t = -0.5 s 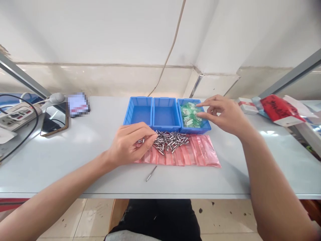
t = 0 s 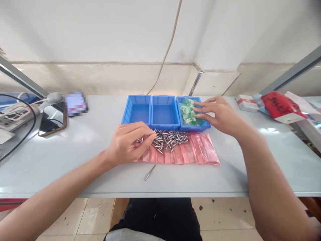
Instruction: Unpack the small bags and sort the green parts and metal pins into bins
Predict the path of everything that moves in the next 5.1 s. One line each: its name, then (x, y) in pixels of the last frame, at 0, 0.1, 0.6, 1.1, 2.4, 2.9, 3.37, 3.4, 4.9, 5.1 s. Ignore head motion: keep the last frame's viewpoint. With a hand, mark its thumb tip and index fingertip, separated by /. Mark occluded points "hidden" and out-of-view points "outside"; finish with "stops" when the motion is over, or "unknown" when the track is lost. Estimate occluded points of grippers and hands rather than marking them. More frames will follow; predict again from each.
metal pin: (149, 173) (149, 173) (154, 156) (160, 137) (157, 114) stops
metal pin: hidden hidden hidden hidden hidden (163, 136) (163, 135) (163, 136) (161, 126) (165, 106)
left hand: (152, 135)/(155, 139) (152, 134)/(154, 137) (150, 128)/(149, 134) (154, 139)/(162, 139) (151, 129)/(156, 120) (149, 127)/(155, 122) (160, 142)/(160, 138) (160, 141)/(160, 139) (151, 133)/(153, 127) (147, 128)/(150, 123)
right hand: (196, 115)/(192, 112) (197, 113)/(192, 110) (152, 175)/(154, 180) (163, 141)/(162, 139) (168, 141)/(163, 142) (168, 137)/(162, 137) (166, 132)/(169, 135) (166, 132)/(168, 136) (171, 126)/(170, 126) (179, 122)/(174, 105)

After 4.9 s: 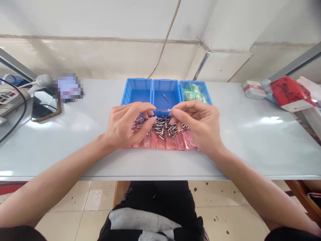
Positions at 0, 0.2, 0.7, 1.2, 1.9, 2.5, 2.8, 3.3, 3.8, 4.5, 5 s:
metal pin: (163, 110) (169, 88) (165, 99) (165, 99) hidden hidden hidden hidden hidden hidden hidden
metal pin: hidden hidden hidden (175, 115) (160, 119) (156, 100) stops
left hand: (153, 118)/(155, 111) (148, 113)/(152, 108) (147, 114)/(153, 112) (150, 116)/(154, 113) (155, 122)/(154, 122) (144, 113)/(150, 110) (148, 114)/(152, 113) (148, 115)/(153, 118) (150, 118)/(154, 121) (160, 130)/(163, 123) (156, 124)/(155, 124)
right hand: (174, 111)/(174, 110) (183, 106)/(179, 85) (168, 124)/(160, 125) (177, 113)/(180, 117) (170, 120)/(171, 118) (180, 108)/(171, 97) (168, 125)/(159, 125) (171, 121)/(164, 125) (172, 120)/(165, 123) (163, 128)/(169, 122) (169, 120)/(170, 118)

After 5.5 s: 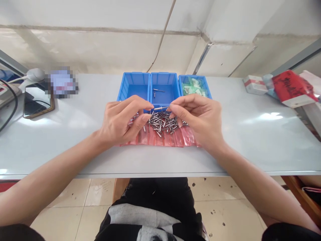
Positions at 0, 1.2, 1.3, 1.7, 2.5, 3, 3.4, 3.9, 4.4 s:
metal pin: hidden hidden hidden hidden (161, 117) (159, 114) (166, 95) (157, 99) (157, 99)
left hand: (150, 115)/(154, 110) (146, 109)/(149, 112) (147, 109)/(150, 112) (148, 110)/(149, 113) (155, 119)/(154, 118) (153, 118)/(152, 118) (146, 110)/(150, 114) (148, 112)/(150, 116) (158, 122)/(158, 114)
right hand: (173, 105)/(173, 106) (166, 122)/(159, 123) (166, 121)/(159, 122) (158, 129)/(152, 126) (163, 118)/(165, 117) (168, 114)/(169, 112) (179, 99)/(174, 92) (162, 126)/(154, 127) (169, 115)/(167, 115)

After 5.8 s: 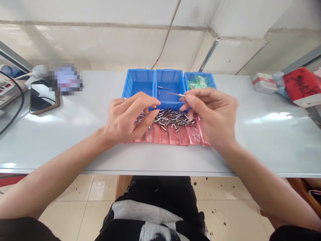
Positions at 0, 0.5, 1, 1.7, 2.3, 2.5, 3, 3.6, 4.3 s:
metal pin: (177, 94) (172, 87) (172, 87) (172, 87) hidden hidden hidden hidden hidden
metal pin: hidden hidden (172, 108) (166, 110) hidden hidden hidden hidden hidden
metal pin: hidden hidden hidden hidden hidden hidden (164, 114) (167, 110) (172, 102)
left hand: (156, 111)/(161, 108) (153, 109)/(158, 109) (160, 117)/(162, 110) (158, 114)/(157, 112) (153, 109)/(161, 109) (152, 109)/(158, 108) (156, 111)/(160, 108) (159, 113)/(163, 111) (160, 114)/(162, 109)
right hand: (187, 96)/(185, 94) (167, 123)/(160, 123) (179, 108)/(175, 107) (177, 113)/(176, 110) (175, 116)/(167, 108) (165, 128)/(159, 126) (172, 115)/(164, 117) (173, 112)/(170, 111) (183, 105)/(182, 105)

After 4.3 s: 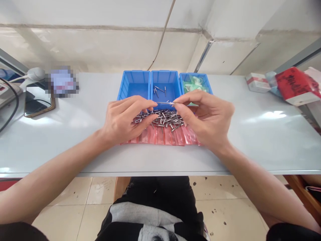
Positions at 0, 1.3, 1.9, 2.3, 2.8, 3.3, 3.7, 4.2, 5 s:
metal pin: hidden hidden hidden (161, 113) (161, 112) (160, 112) (157, 119) hidden hidden
left hand: (155, 116)/(156, 111) (146, 110)/(150, 109) (146, 110)/(150, 115) (156, 119)/(157, 114) (154, 116)/(155, 115) (154, 117)/(152, 116) (152, 117)/(148, 120) (147, 113)/(150, 116) (153, 116)/(155, 113)
right hand: (176, 106)/(174, 106) (174, 106)/(172, 82) (160, 127)/(152, 129) (166, 114)/(166, 112) (169, 113)/(171, 112) (167, 115)/(169, 113) (165, 122)/(166, 118) (171, 112)/(163, 101) (168, 113)/(161, 114)

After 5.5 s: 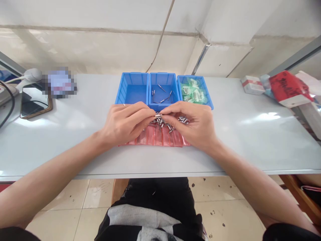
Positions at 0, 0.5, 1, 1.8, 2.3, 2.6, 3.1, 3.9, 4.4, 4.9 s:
metal pin: (158, 115) (158, 117) (159, 114) (159, 113) (164, 92) hidden hidden hidden hidden hidden
metal pin: hidden hidden hidden hidden hidden hidden hidden (159, 117) (159, 114) (163, 105)
left hand: (152, 117)/(154, 117) (152, 119)/(153, 118) (153, 119)/(154, 116) (150, 117)/(151, 116) (144, 110)/(150, 109) (145, 110)/(151, 107) (147, 109)/(155, 104) (152, 117)/(152, 118) (151, 118)/(151, 118) (143, 113)/(147, 116)
right hand: (165, 116)/(161, 116) (164, 117)/(163, 118) (168, 115)/(167, 114) (168, 115)/(168, 114) (181, 100)/(175, 93) (162, 123)/(153, 120) (162, 124)/(152, 122) (164, 119)/(164, 118) (167, 115)/(168, 113) (174, 106)/(171, 103)

